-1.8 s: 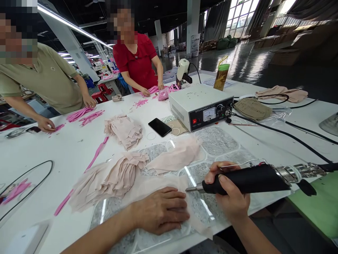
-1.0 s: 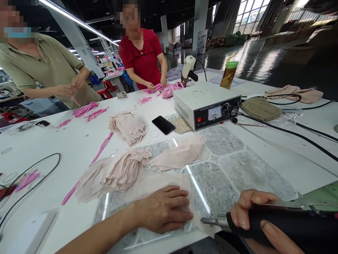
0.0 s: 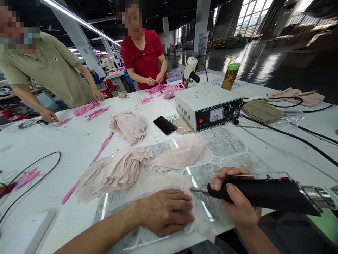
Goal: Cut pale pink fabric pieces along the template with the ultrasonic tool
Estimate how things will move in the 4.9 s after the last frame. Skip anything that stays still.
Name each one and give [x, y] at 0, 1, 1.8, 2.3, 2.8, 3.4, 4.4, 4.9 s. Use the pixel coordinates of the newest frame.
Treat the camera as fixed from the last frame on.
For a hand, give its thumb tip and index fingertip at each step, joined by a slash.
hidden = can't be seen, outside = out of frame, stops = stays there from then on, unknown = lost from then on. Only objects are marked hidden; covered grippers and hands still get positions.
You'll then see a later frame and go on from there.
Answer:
black ultrasonic cutting tool: [261, 193] [266, 205] [287, 217] [285, 223] [284, 229] [280, 229] [274, 217] [256, 212]
left hand: [185, 233]/[193, 223] [185, 232]/[193, 223] [185, 226]/[192, 217] [191, 238]/[196, 221] [191, 240]/[196, 221] [191, 243]/[196, 222] [190, 239]/[193, 219] [191, 244]/[194, 220]
right hand: [229, 182]/[230, 177] [235, 194]/[234, 188] [254, 203]/[251, 198] unknown

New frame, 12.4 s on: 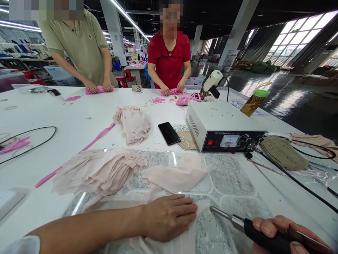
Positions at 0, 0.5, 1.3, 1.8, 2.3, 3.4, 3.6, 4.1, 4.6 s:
black ultrasonic cutting tool: hidden hidden [274, 234] [270, 233] [259, 230] [268, 238] [277, 240] outside outside
pale pink fabric piece: [161, 222] [162, 222] [161, 222] [160, 222] [160, 223] [159, 224] [159, 223] [150, 229] [149, 229]
left hand: [190, 230]/[195, 217] [190, 229]/[196, 217] [190, 228]/[195, 218] [190, 230]/[195, 218] [190, 230]/[195, 219] [190, 229]/[195, 219] [191, 230]/[195, 220] outside/[191, 248] outside/[189, 240]

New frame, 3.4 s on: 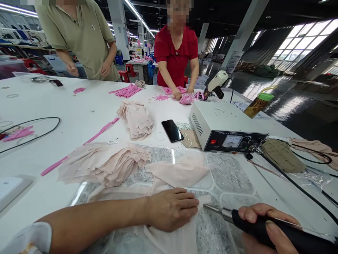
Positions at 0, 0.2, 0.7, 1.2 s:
black ultrasonic cutting tool: [269, 231] [278, 232] outside outside
pale pink fabric piece: [162, 214] [162, 214] [155, 218] [154, 219]
left hand: [192, 220]/[197, 212] [193, 222]/[197, 213] [189, 250]/[193, 237] [187, 245]/[191, 230]
right hand: [267, 220]/[273, 221] [272, 221]/[278, 220] [289, 240]/[292, 238] [295, 250]/[299, 244]

